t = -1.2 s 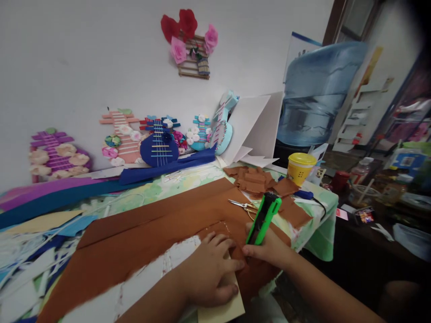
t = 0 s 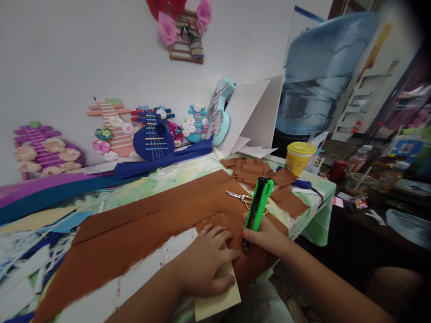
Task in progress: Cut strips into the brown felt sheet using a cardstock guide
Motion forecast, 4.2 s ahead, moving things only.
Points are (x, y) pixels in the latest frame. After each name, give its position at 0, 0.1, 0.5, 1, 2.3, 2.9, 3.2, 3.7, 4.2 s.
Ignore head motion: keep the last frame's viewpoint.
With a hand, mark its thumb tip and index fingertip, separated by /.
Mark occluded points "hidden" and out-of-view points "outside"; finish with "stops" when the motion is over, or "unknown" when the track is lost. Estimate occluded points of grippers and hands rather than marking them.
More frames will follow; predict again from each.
green utility knife: (257, 210) (258, 209) (259, 209) (221, 193) (212, 202) stops
gold-handled scissors: (243, 198) (243, 198) (243, 198) hidden (255, 192) (221, 244) (224, 254) (292, 250) (274, 242)
pale yellow cardstock guide: (217, 284) (217, 284) (217, 284) (199, 291) (191, 293) stops
left hand: (232, 282)/(242, 257) (232, 284)/(241, 258) (233, 285)/(240, 259) (225, 267)/(220, 261) (230, 256)/(230, 246) (219, 231)/(218, 239) (207, 221)/(224, 246) (231, 261)/(235, 259) (232, 266)/(235, 256)
right hand: (243, 233)/(250, 230) (243, 232)/(250, 230) (244, 232)/(251, 232) (224, 207)/(237, 205) (253, 195)/(259, 194) (228, 259)/(216, 241) (223, 266)/(219, 264) (269, 237)/(264, 220) (267, 240)/(263, 224)

